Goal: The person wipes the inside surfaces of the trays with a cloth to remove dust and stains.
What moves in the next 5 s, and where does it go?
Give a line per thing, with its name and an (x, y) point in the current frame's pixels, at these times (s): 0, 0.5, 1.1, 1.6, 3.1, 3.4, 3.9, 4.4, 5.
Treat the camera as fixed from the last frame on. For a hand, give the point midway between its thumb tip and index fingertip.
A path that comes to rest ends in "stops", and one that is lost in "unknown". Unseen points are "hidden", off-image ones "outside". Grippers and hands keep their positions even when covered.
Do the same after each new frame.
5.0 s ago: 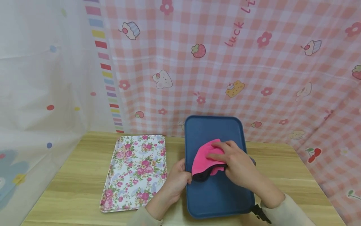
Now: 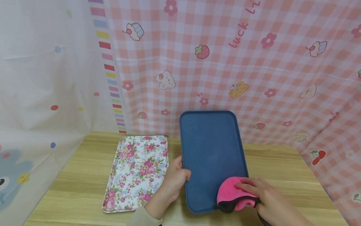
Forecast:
blue plastic tray: (214, 161) (213, 160) (213, 160) (215, 162) (219, 164) stops
pink and black cloth: (237, 195) (234, 200) (216, 205) (203, 205) (204, 169) (201, 162) (201, 150) (201, 135) (204, 126)
right hand: (242, 190) (239, 195) (219, 200) (204, 204) (206, 161) (204, 154) (205, 143) (206, 130) (210, 123)

